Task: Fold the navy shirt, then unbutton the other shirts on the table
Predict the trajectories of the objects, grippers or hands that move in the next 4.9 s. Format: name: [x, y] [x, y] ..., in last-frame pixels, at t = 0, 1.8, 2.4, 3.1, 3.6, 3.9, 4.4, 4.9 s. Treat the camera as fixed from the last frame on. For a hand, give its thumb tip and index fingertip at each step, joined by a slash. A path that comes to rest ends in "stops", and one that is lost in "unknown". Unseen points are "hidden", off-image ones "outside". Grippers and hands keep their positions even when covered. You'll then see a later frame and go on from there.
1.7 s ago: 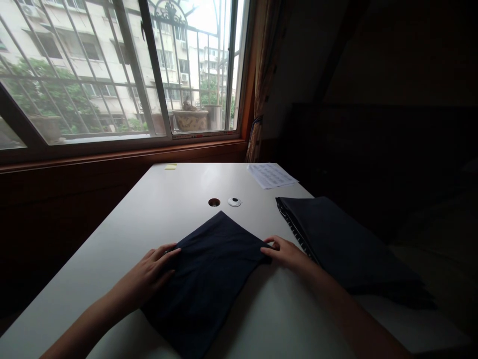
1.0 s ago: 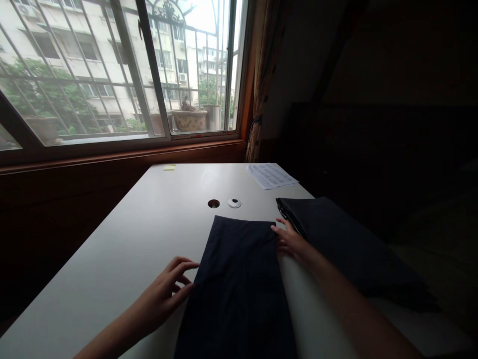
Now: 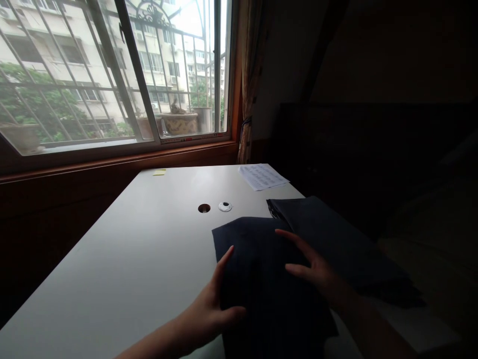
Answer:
navy button-up shirt: [270, 284] [347, 244] [345, 245] [333, 242] stops
left hand: [247, 312]/[232, 247] [337, 270]/[325, 246] [338, 315]/[347, 291] [189, 267]/[197, 249] [179, 266]/[186, 248] stops
right hand: [288, 262]/[279, 231] [363, 237]/[364, 229] [317, 232]/[313, 219] [322, 215]/[322, 208] [285, 222]/[282, 209] [296, 239]/[290, 221] [324, 253]/[317, 234] unknown

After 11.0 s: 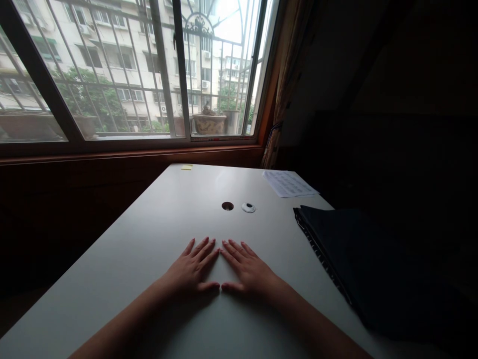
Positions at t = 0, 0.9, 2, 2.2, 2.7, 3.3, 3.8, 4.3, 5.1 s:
navy button-up shirt: [364, 261] [364, 261] [364, 261] [364, 261] [364, 261] [364, 261] [371, 263] [344, 263] [260, 265]
left hand: [215, 287]/[221, 249] [216, 282]/[223, 270] [221, 286]/[227, 285] [221, 286]/[225, 286] [221, 286]/[225, 286] [216, 274]/[219, 276] [214, 271]/[216, 274] [213, 269]/[216, 272] [220, 279]/[226, 258]

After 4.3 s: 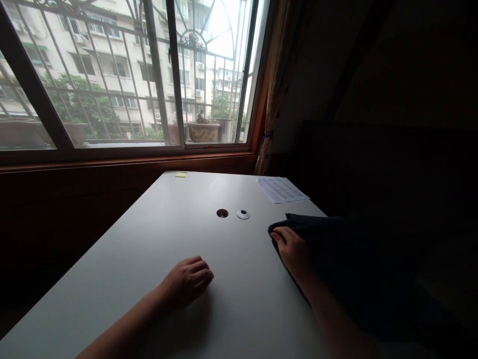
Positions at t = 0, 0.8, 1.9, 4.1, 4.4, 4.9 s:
navy button-up shirt: [332, 267] [254, 273] [251, 276] [243, 274] [244, 274] [242, 255]
left hand: [208, 280]/[212, 282] [215, 290]/[221, 267] [213, 269]/[214, 274] [212, 336]/[218, 315] [208, 287]/[215, 264] [180, 222]/[184, 205]
right hand: [273, 234]/[271, 234] [249, 246]/[244, 248] [253, 261]/[248, 262] [239, 273]/[230, 255] [245, 256]/[238, 255] [247, 257]/[249, 243]

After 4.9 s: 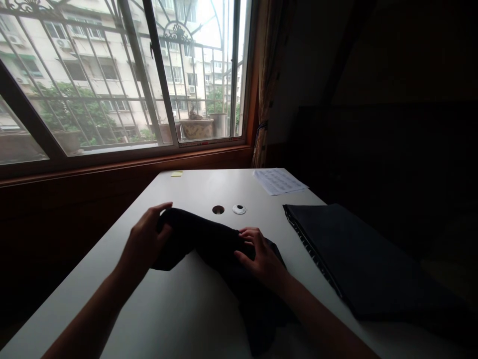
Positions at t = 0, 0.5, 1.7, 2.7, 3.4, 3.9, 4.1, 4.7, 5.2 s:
navy button-up shirt: [224, 254] [214, 256] [226, 261] [244, 256] [232, 247] [228, 264] [231, 258] [213, 289] [217, 298]
left hand: [167, 223]/[171, 206] [141, 216]/[144, 209] [142, 236]/[148, 228] unknown
right hand: [240, 253]/[241, 239] [241, 285]/[236, 277] [272, 224]/[272, 225] [294, 215]/[293, 213] [236, 271]/[229, 248] [246, 250]/[244, 250] [292, 208]/[282, 204] [287, 216]/[293, 210] [244, 278]/[248, 276]

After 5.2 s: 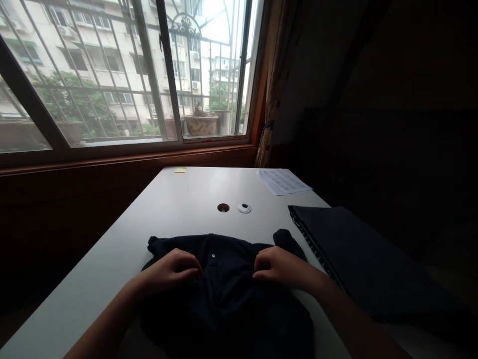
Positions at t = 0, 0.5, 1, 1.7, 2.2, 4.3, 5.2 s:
navy button-up shirt: [226, 294] [225, 293] [224, 279] [226, 280] [219, 277] [212, 282] [220, 284]
left hand: [199, 269]/[204, 274] [167, 239]/[158, 233] [166, 230]/[167, 219] [173, 245]/[180, 233] [152, 231]/[156, 226] [177, 356]/[191, 355] [207, 236]/[209, 238]
right hand: [253, 276]/[255, 274] [252, 256]/[256, 254] [265, 211]/[260, 209] [253, 249]/[250, 247] [249, 301]/[237, 276] [256, 308]/[248, 315] [217, 238]/[214, 235]

